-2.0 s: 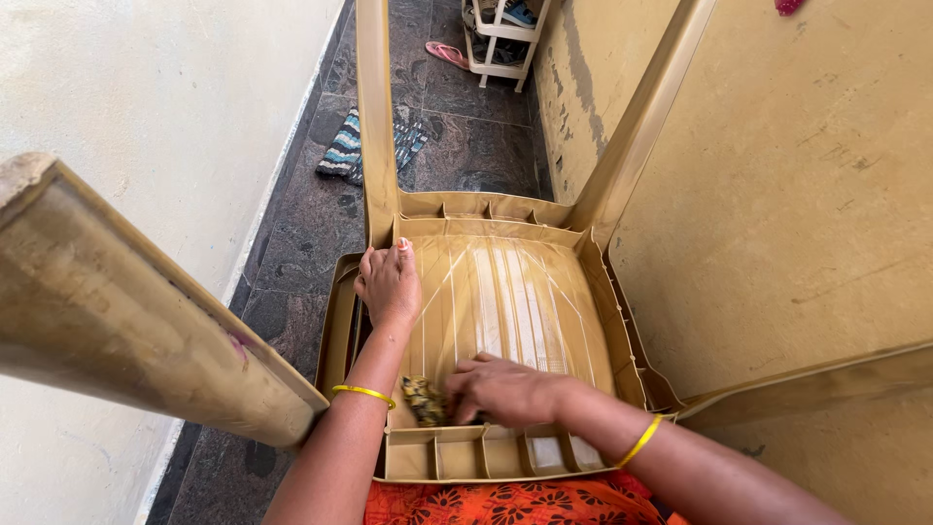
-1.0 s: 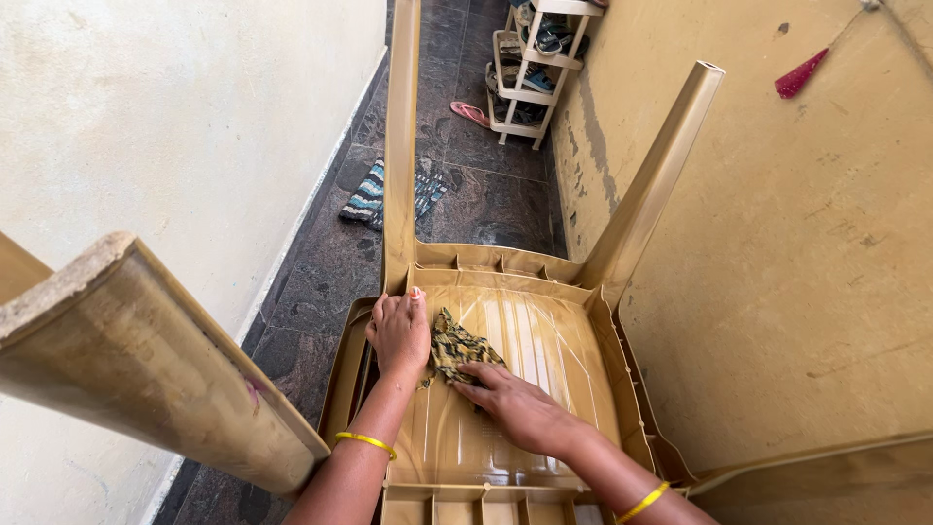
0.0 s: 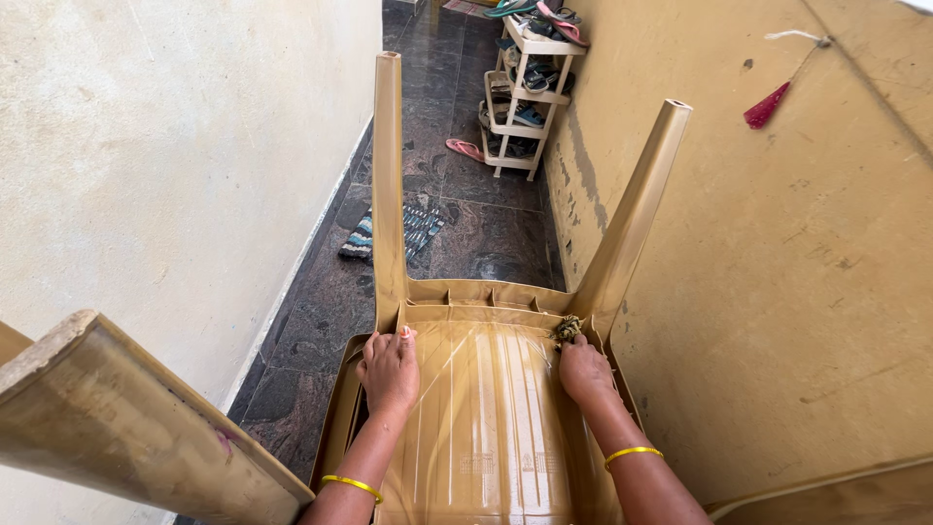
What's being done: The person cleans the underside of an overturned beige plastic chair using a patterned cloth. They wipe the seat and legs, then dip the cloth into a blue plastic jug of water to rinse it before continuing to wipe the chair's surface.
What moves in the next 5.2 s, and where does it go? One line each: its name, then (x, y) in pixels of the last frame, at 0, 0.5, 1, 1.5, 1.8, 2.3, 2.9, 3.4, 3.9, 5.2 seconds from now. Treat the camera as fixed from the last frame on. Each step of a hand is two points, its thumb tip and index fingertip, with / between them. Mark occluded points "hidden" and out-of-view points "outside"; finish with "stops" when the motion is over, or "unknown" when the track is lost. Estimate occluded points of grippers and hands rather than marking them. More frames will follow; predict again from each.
yellow and black patterned cloth: (567, 331) (608, 444) (431, 497) (541, 420) (439, 451) (559, 381) (479, 498) (484, 449) (553, 369) (601, 295)
beige plastic chair: (488, 416) (498, 417) (496, 419) (501, 423) (500, 420) (493, 423) (496, 419) (496, 421) (500, 421) (525, 401)
left hand: (406, 331)/(412, 333) (413, 328)/(416, 335) (405, 328)/(417, 338) (409, 330)/(421, 339) (402, 327)/(415, 332) (405, 327)/(418, 338) (399, 325)/(418, 336) (402, 326)/(418, 337) (446, 357)/(437, 324) (592, 305)/(586, 284)
right hand: (573, 359)/(570, 354) (619, 493)/(619, 497) (435, 493)/(408, 498) (563, 409)/(565, 403) (446, 498)/(431, 470) (559, 391)/(569, 376) (477, 522)/(507, 522) (485, 414)/(494, 437) (615, 379)/(615, 362) (616, 360)/(627, 337)

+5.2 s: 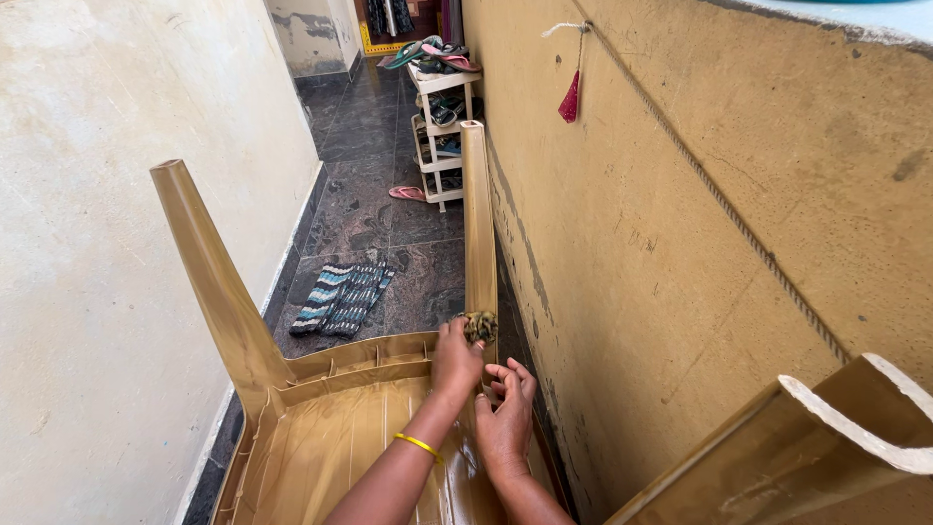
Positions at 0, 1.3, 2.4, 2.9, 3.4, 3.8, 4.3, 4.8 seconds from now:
yellow and black patterned cloth: (480, 327) (474, 311) (451, 341) (404, 344) (437, 347) (385, 324) (397, 372) (345, 337)
beige plastic chair: (379, 474) (392, 470) (390, 452) (389, 462) (396, 452) (393, 468) stops
left hand: (472, 340)/(460, 320) (458, 338)/(480, 307) (453, 344)/(449, 350) (401, 335)/(397, 334) (431, 346)/(419, 351) (344, 313)/(346, 314) (382, 352)/(371, 348) (325, 325)/(325, 323)
right hand: (481, 400)/(489, 373) (457, 424)/(456, 411) (449, 444)/(445, 443) stops

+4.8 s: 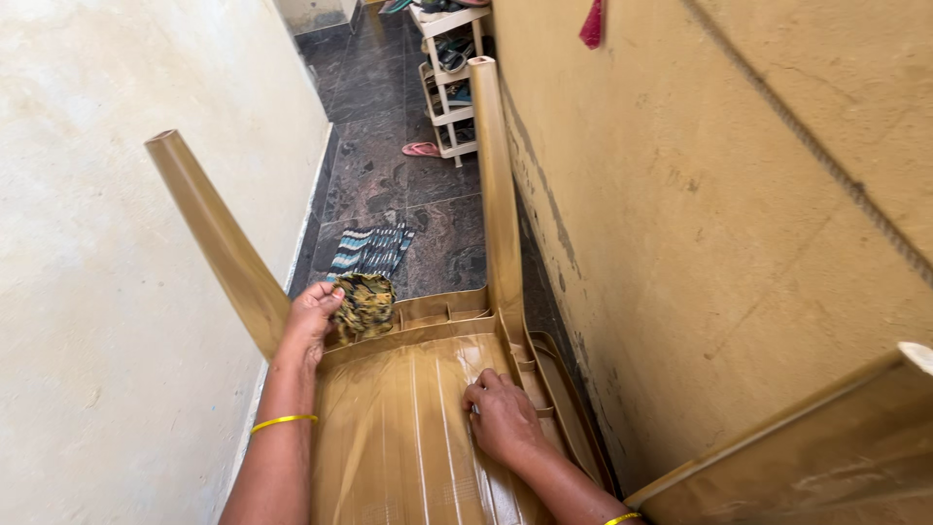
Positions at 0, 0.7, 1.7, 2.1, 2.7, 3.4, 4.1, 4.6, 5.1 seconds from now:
yellow and black patterned cloth: (364, 305) hidden (412, 382) (412, 382) (362, 321) (199, 127) (284, 356) (305, 321) (292, 380)
beige plastic chair: (415, 437) (429, 436) (423, 453) (415, 452) (394, 447) (398, 426) (390, 453) (403, 445) (399, 433)
left hand: (343, 294)/(343, 291) (341, 333)/(348, 330) (303, 431)/(270, 402) (329, 447)/(296, 423) (322, 444)/(291, 422) (347, 436)/(306, 407) (322, 445)/(294, 418) (366, 441)/(340, 395) (391, 455)/(370, 406)
right hand: (480, 413)/(471, 409) (484, 413)/(477, 408) (487, 414)/(484, 410) (440, 421)/(432, 404) (369, 311)/(378, 310) (198, 146)/(188, 124) (296, 379)/(288, 371) (291, 302)/(299, 295) (287, 409)/(312, 402)

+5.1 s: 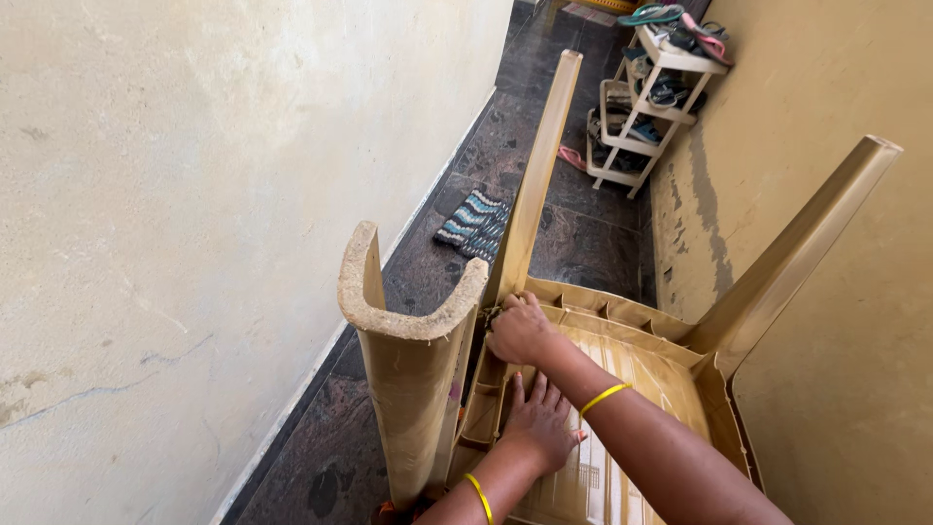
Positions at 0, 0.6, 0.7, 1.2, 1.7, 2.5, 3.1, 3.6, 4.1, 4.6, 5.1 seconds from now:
yellow and black patterned cloth: (497, 314) (521, 309) (559, 293) (481, 344) (520, 335) (593, 318) (545, 359) (582, 485) (647, 413) (564, 340) (674, 366)
beige plastic chair: (598, 416) (593, 425) (595, 422) (597, 419) (603, 428) (598, 437) (601, 435) (598, 437) (595, 440) (595, 434) (584, 428)
left hand: (587, 431)/(569, 376) (588, 427)/(574, 376) (587, 428)/(575, 375) (580, 418)/(573, 373) (587, 418)/(576, 369) (542, 368)/(544, 352) (489, 328)/(496, 325) (493, 326)/(507, 333) (495, 330)/(507, 337) (499, 334)/(509, 341) (503, 333)/(512, 346)
right hand: (494, 338)/(510, 343) (542, 298)/(535, 294) (582, 273)/(575, 278) (493, 366)/(493, 358) (493, 382)/(483, 370) (613, 294)/(612, 298) (525, 401)/(515, 382) (629, 518)/(628, 519) (665, 355)/(651, 359) (532, 348)/(532, 325) (663, 371)/(678, 379)

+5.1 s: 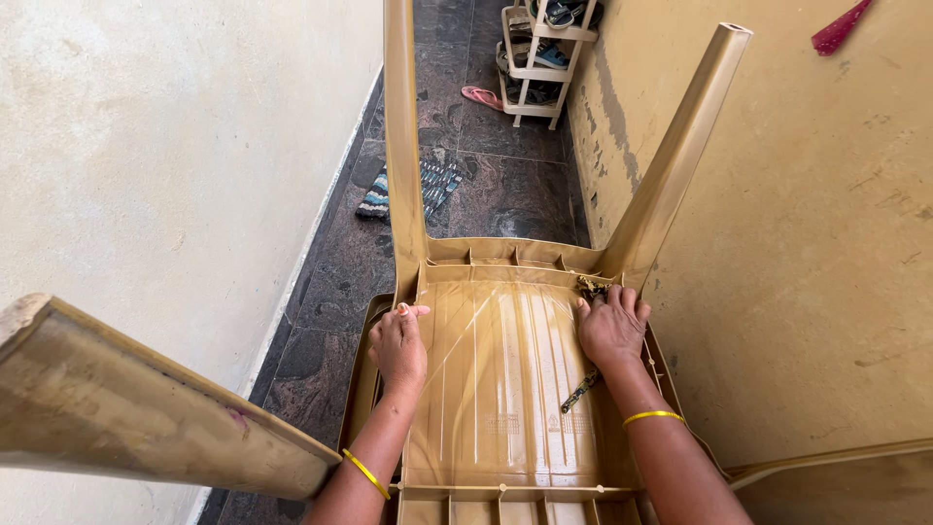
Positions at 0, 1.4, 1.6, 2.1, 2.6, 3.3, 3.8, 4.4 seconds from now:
yellow and black patterned cloth: (593, 296) (580, 417) (588, 413) (457, 385) (601, 365) (504, 287) (607, 352) (526, 467)
beige plastic chair: (507, 379) (514, 385) (517, 388) (525, 386) (512, 392) stops
right hand: (578, 305)/(596, 308) (613, 356)/(611, 343) (607, 403)/(608, 386) (478, 434)/(466, 410) (612, 382)/(609, 375) (498, 312)/(500, 293) (583, 369)/(613, 379) (471, 468)/(493, 475)

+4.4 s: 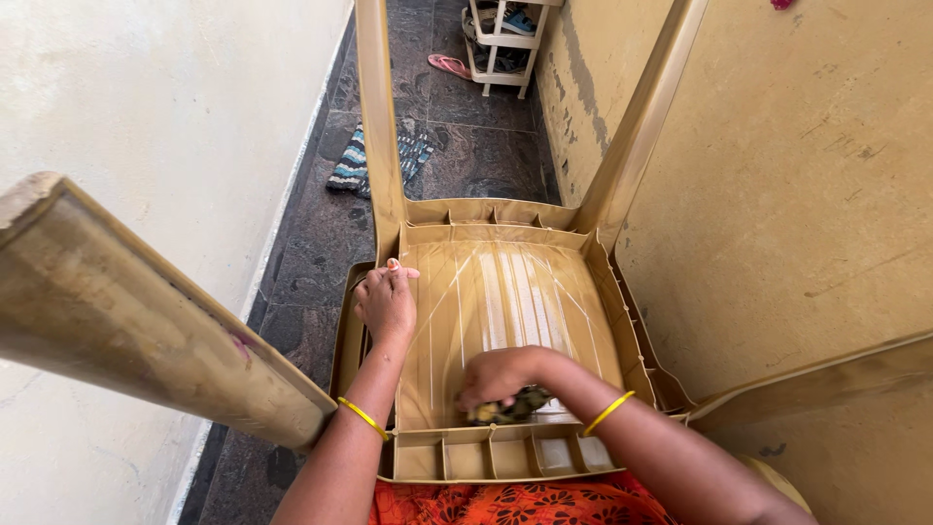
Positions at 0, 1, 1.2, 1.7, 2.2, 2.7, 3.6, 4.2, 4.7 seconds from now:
yellow and black patterned cloth: (513, 404) (549, 337) (585, 366) (529, 255) (437, 252) (428, 333) (573, 360) (570, 245) (567, 367)
beige plastic chair: (499, 332) (507, 329) (520, 334) (538, 328) (530, 329) (521, 328) (523, 329) (536, 329) (519, 332)
left hand: (396, 264)/(417, 280) (563, 394)/(557, 378) (611, 429)/(605, 419) (573, 289)/(571, 271) (436, 272)/(414, 255) (467, 378)/(456, 387) (595, 406)/(582, 397) (581, 276)/(570, 258) (637, 410)/(627, 405)
right hand: (462, 409)/(483, 414) (606, 308)/(604, 299) (613, 297)/(611, 288) (615, 292)/(609, 282) (602, 299)/(593, 293) (597, 303)/(589, 299) (606, 301)/(596, 296) (613, 287)/(604, 283) (606, 290)/(598, 287)

